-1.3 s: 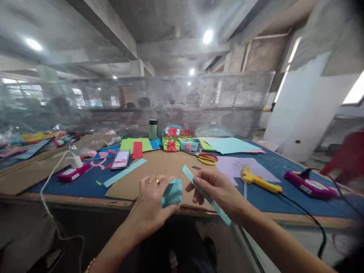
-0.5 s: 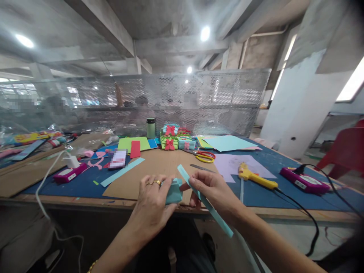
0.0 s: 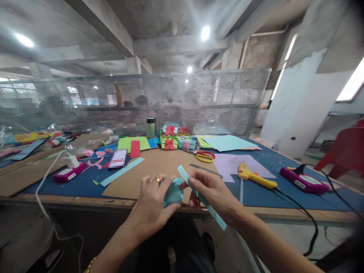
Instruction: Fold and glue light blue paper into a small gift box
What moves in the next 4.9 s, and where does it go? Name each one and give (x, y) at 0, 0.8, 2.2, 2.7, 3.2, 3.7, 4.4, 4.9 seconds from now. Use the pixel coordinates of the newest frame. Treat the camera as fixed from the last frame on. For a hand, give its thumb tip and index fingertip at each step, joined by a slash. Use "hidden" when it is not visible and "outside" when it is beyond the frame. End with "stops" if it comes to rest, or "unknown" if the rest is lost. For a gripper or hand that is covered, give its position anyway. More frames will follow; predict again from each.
light blue folded paper box: (173, 193) (171, 191) (178, 197) (179, 199) (178, 200) (180, 201) (177, 206) (171, 211)
light blue paper strip: (202, 197) (192, 186) (190, 196) (190, 194) (189, 194) (188, 192) (188, 193) (189, 197)
left hand: (174, 201)/(179, 181) (171, 196)/(175, 177) (171, 202)/(183, 185) (172, 206)/(184, 185) (173, 206)/(182, 186) (178, 212)/(184, 182) (179, 194)/(180, 197) (179, 196)/(170, 199)
right hand: (186, 178)/(186, 187) (193, 185)/(198, 194) (193, 193)/(198, 201) (193, 192)/(198, 201) (192, 191)/(195, 199) (189, 196)/(189, 198) (191, 198)/(188, 199) (194, 194)/(192, 198)

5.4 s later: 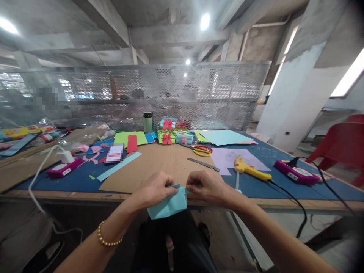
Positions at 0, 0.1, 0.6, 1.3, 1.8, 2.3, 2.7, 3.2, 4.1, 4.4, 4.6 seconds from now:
light blue folded paper box: (168, 204) (168, 204) (168, 198) (174, 207) (173, 208) (173, 208) (172, 212) (173, 220) (167, 222) stops
light blue paper strip: (187, 190) (187, 190) (199, 163) (205, 173) (205, 173) (207, 174) (207, 174) (208, 173) (183, 241) (180, 241) (177, 242)
left hand: (177, 190)/(167, 193) (177, 190)/(167, 193) (175, 181)/(171, 187) (178, 190)/(174, 198) (179, 190)/(175, 196) (178, 189)/(174, 197) (179, 190)/(173, 200) (179, 193)/(170, 201) (177, 189)/(171, 200) (176, 188)/(170, 200) (180, 190)/(174, 200)
right hand: (191, 187)/(189, 190) (191, 187)/(189, 190) (192, 183)/(189, 190) (186, 184)/(189, 191) (185, 185)/(187, 192) (184, 186)/(186, 191) (181, 191)/(185, 195) (187, 190)/(185, 196) (182, 202)/(175, 199) stops

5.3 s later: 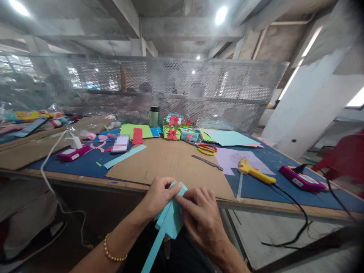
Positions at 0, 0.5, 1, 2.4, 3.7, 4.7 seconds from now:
light blue folded paper box: (172, 215) (178, 219) (179, 218) (178, 189) (184, 202) (181, 256)
light blue paper strip: (159, 239) (158, 233) (156, 238) (172, 219) (190, 239) (202, 252)
left hand: (183, 185)/(178, 195) (189, 191)/(183, 203) (188, 200)/(181, 209) (182, 184)/(180, 187) (167, 214)/(184, 205) (185, 243)/(194, 253)
right hand: (187, 205)/(176, 196) (187, 193)/(190, 204) (189, 193)/(192, 203) (208, 186)/(202, 182) (185, 220)/(183, 224) (206, 261)/(200, 255)

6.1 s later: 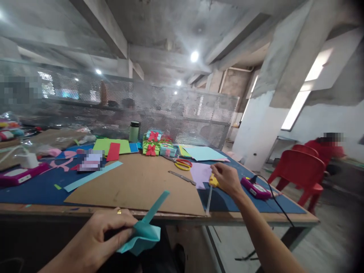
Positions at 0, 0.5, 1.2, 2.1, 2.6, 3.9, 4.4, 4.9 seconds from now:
light blue folded paper box: (141, 239) (126, 225) (119, 217) (130, 261) (130, 263) (135, 249) (146, 176) (147, 168)
light blue paper strip: (151, 213) (145, 206) (146, 205) (163, 232) (159, 229) (158, 217) hidden hidden
scissors with red and yellow handles: (180, 162) (177, 161) (192, 193) hidden hidden (175, 247) (176, 178) (184, 168)
left hand: (139, 231)/(149, 231) (121, 214)/(134, 214) (109, 210)/(127, 206) (124, 247)/(130, 259) (123, 250)/(130, 259) (129, 237)/(137, 243) (151, 167)/(152, 169) (139, 165)/(148, 163)
right hand: (211, 166)/(209, 171) (174, 162)/(175, 158) (192, 202)/(187, 191) unknown

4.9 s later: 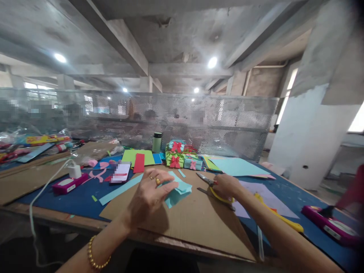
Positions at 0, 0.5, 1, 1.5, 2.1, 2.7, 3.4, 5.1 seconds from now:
light blue folded paper box: (177, 191) (183, 174) (188, 174) (186, 180) (186, 184) (186, 184) (186, 187) (183, 188)
scissors with red and yellow handles: (215, 189) hidden hidden hidden (223, 181) stops
left hand: (169, 188)/(179, 186) (176, 171)/(188, 169) (185, 169)/(190, 170) (184, 174)/(189, 176) (183, 176)/(189, 178) (184, 176)/(188, 182) (184, 180)/(187, 185) (183, 179)/(183, 186)
right hand: (213, 184)/(213, 186) (193, 170)/(186, 170) (195, 173)/(190, 177) (197, 179)/(194, 186) (197, 181)/(196, 187) (197, 181)/(196, 185) (197, 182)/(195, 185) (192, 184)/(191, 188)

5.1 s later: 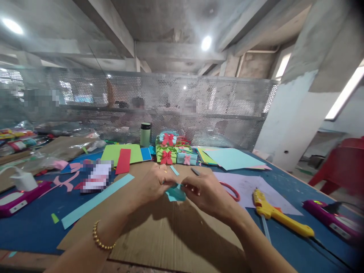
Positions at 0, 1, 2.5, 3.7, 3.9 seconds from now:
left hand: (175, 182)/(176, 190) (175, 183)/(178, 190) (179, 185)/(183, 192) (175, 185)/(177, 192) (175, 185)/(177, 192)

